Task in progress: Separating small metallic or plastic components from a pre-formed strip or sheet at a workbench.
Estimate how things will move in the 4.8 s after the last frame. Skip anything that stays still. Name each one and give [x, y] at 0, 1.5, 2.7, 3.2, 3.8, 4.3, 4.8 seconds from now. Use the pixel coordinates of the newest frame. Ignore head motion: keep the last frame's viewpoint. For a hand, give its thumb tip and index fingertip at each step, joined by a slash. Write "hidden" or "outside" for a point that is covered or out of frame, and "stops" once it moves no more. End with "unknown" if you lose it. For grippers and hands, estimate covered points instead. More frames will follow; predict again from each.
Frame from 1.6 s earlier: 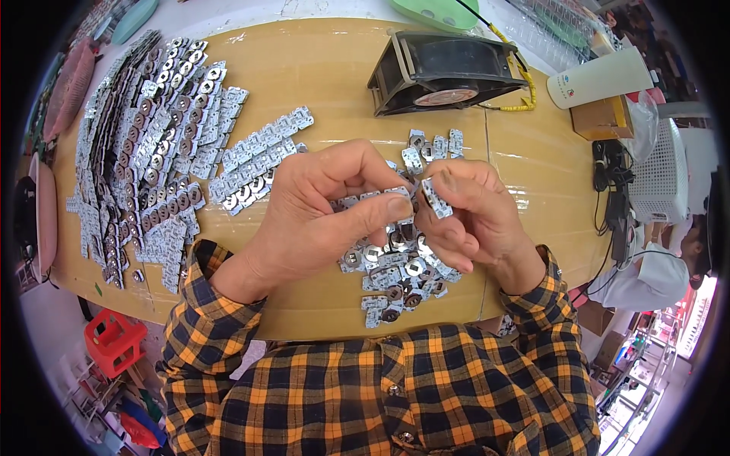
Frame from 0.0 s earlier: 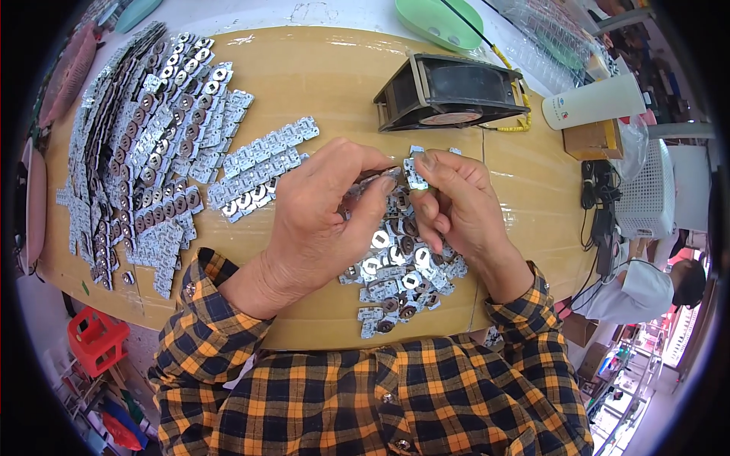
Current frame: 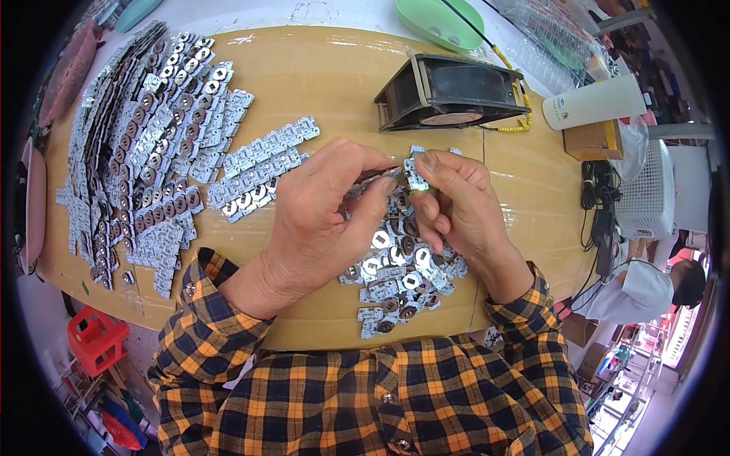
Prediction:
white circuit board strip: [372, 180] [375, 186] [382, 189] [391, 195] [385, 190] [381, 195] [392, 193]
small white circuit board: hidden [422, 180] [421, 209] hidden hidden hidden hidden
small white circuit board: hidden hidden hidden hidden [421, 187] [420, 188] [399, 220]
left hand: [382, 182]/[384, 165] [398, 187]/[401, 171] [384, 195]/[398, 184] [395, 196]/[389, 192] [392, 194]/[399, 175] [390, 197]/[396, 186] [389, 198]/[399, 189]
right hand: [423, 158]/[417, 182] [433, 167]/[437, 202] [436, 190]/[433, 212] [428, 185]/[421, 207] [436, 168]/[433, 205] [429, 171]/[432, 210] [439, 189]/[433, 212]

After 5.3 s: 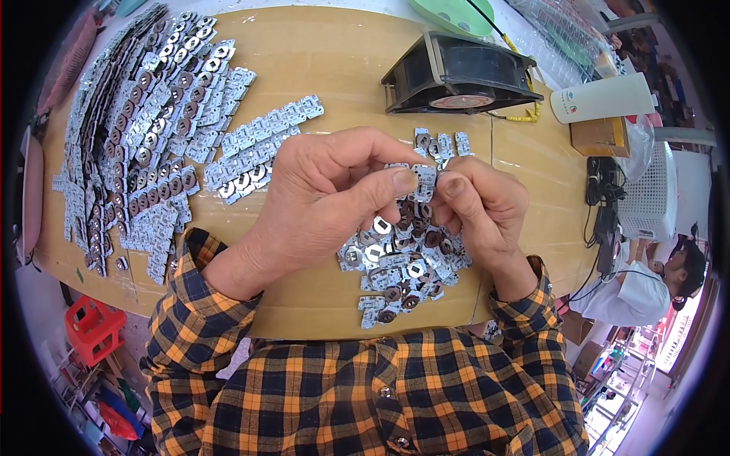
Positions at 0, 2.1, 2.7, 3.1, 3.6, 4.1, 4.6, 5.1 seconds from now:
white circuit board strip: [411, 180] [411, 170] [427, 183] [420, 194] [430, 190] [426, 166] hidden hidden
white circuit board strip: [271, 123] [271, 123] [271, 123] [271, 123] [271, 123] [271, 123] [271, 123] [327, 139]
left hand: [410, 178]/[418, 174] [402, 175]/[404, 172] [417, 185]/[420, 183] [413, 192]/[415, 188] [418, 188]/[417, 189] [409, 181]/[402, 169] [395, 196]/[375, 188] [326, 141]/[317, 129]
right hand: [451, 171]/[439, 201] [435, 186]/[435, 205] [445, 164]/[436, 205] [440, 169]/[429, 208] [449, 158]/[438, 204] [439, 144]/[434, 185] [457, 157]/[456, 200] [454, 157]/[445, 192]

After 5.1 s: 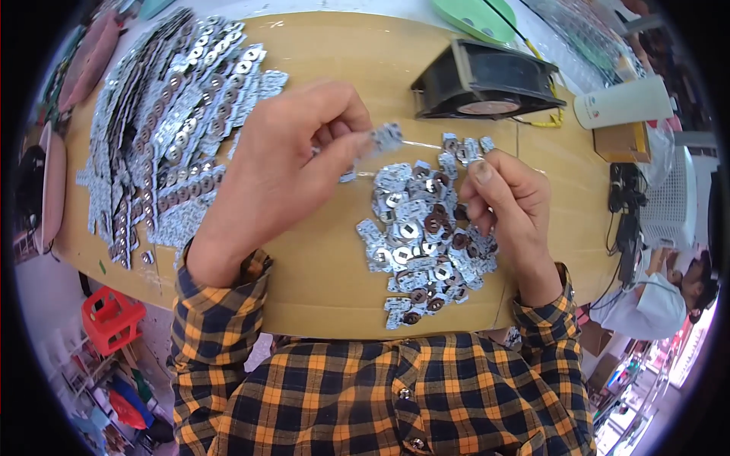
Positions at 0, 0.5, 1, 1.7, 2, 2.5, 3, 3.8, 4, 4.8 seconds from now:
white circuit board strip: [359, 144] [425, 199] [413, 154] [421, 172] [413, 213] [431, 184] [434, 183] [409, 197] [412, 190] [410, 200]
left hand: [358, 145]/[349, 133] [421, 154]/[427, 144] [376, 137]/[388, 120] [380, 160]/[396, 146] [425, 219]/[430, 196] [421, 191]/[440, 170] [417, 191]/[435, 170] [419, 195]/[423, 189] [419, 198]/[415, 196] [427, 196]/[442, 178]
right hand: [482, 163]/[473, 197] [465, 205]/[457, 233] [489, 183]/[465, 207] [501, 168]/[478, 198] [463, 199]/[460, 214] [477, 160]/[467, 193] [473, 164]/[469, 204] [482, 172]/[471, 200] [476, 185]/[466, 214] [476, 169]/[474, 210]

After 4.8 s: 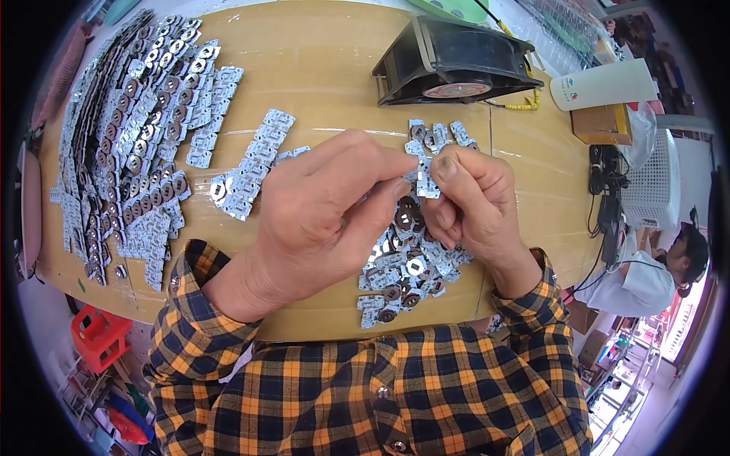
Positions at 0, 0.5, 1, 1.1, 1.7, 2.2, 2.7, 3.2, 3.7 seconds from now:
white circuit board strip: [371, 194] [378, 189] [376, 171] [369, 166] [373, 195] [370, 184] [383, 192] [393, 173] hidden
small white circuit board: [428, 178] [429, 180] [401, 216] [414, 201] [428, 175] hidden hidden hidden hidden
small white circuit board: hidden hidden hidden hidden hidden hidden [429, 197] [431, 173] [425, 177]
left hand: [390, 188]/[405, 168] [393, 188]/[399, 176] [384, 175]/[400, 145] [381, 175]/[396, 143] [386, 183]/[399, 171] [389, 187]/[395, 174] [406, 200]/[400, 188] [385, 177]/[404, 154] [381, 176]/[407, 158]
right hand: [443, 157]/[443, 200] [439, 159]/[443, 205] [418, 193]/[422, 220] [426, 181]/[426, 217] [442, 152]/[439, 194] [439, 171]/[432, 197] [429, 182]/[429, 210] [450, 155]/[446, 195] [441, 159]/[433, 198]

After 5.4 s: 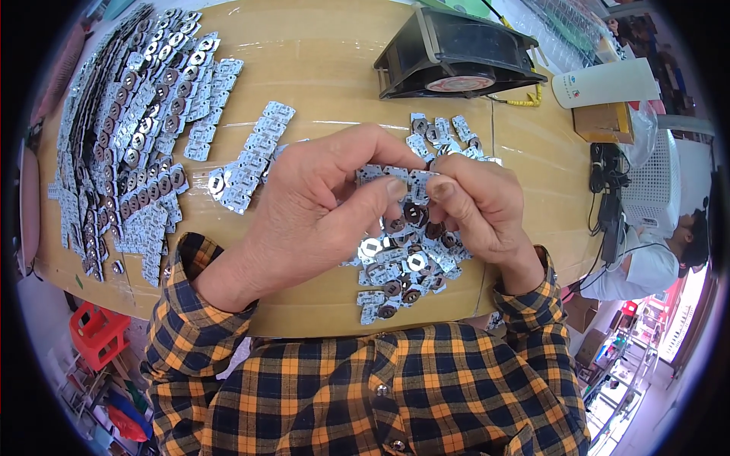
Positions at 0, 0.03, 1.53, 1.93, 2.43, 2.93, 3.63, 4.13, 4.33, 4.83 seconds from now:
white circuit board strip: [397, 180] [397, 180] [396, 195] [409, 222] [406, 189] [411, 155] [425, 183] [418, 178] stops
small white circuit board: hidden hidden [450, 153] [434, 160] [438, 173] hidden hidden hidden hidden hidden
left hand: [399, 188]/[414, 169] [400, 187]/[413, 170] [405, 200]/[418, 184] [417, 214]/[438, 203] [403, 198]/[414, 176] [394, 161]/[402, 135] [414, 190]/[415, 164] [411, 183]/[416, 158] [404, 183]/[418, 164] [400, 184]/[414, 165]
right hand: [435, 180]/[431, 197] [433, 180]/[431, 195] [460, 134]/[458, 177] [446, 144]/[446, 182] [448, 153]/[442, 191] [450, 187]/[447, 190] [452, 191]/[447, 195] [453, 163]/[456, 205] [447, 171]/[455, 210] [444, 166]/[448, 202]

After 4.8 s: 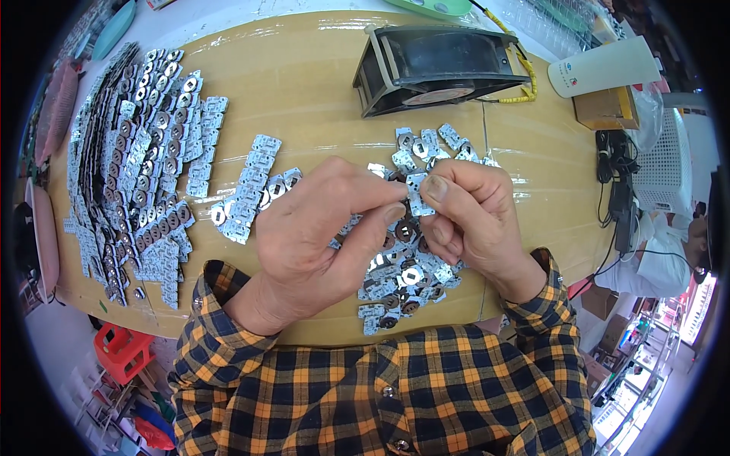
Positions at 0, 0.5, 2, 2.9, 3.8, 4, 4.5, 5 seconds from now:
white circuit board strip: [250, 188] [250, 188] [250, 188] [366, 238] [362, 258] [355, 248] [387, 199] [381, 202]
small white circuit board: [420, 195] [395, 238] hidden hidden hidden hidden hidden hidden
small white circuit board: hidden hidden hidden hidden hidden [433, 203] [424, 188] [420, 185]
left hand: [382, 205]/[392, 188] [389, 203]/[397, 186] [388, 230]/[369, 208] [377, 231]/[380, 229] [384, 251]/[381, 243] [380, 242]/[383, 221] [367, 204]/[391, 179] [367, 202]/[385, 182]
right hand: [428, 182]/[436, 216] [438, 195]/[443, 208] [452, 162]/[454, 199] [423, 217]/[424, 240] [421, 232]/[432, 247] [440, 180]/[446, 227] [429, 180]/[433, 211] [427, 173]/[432, 205]

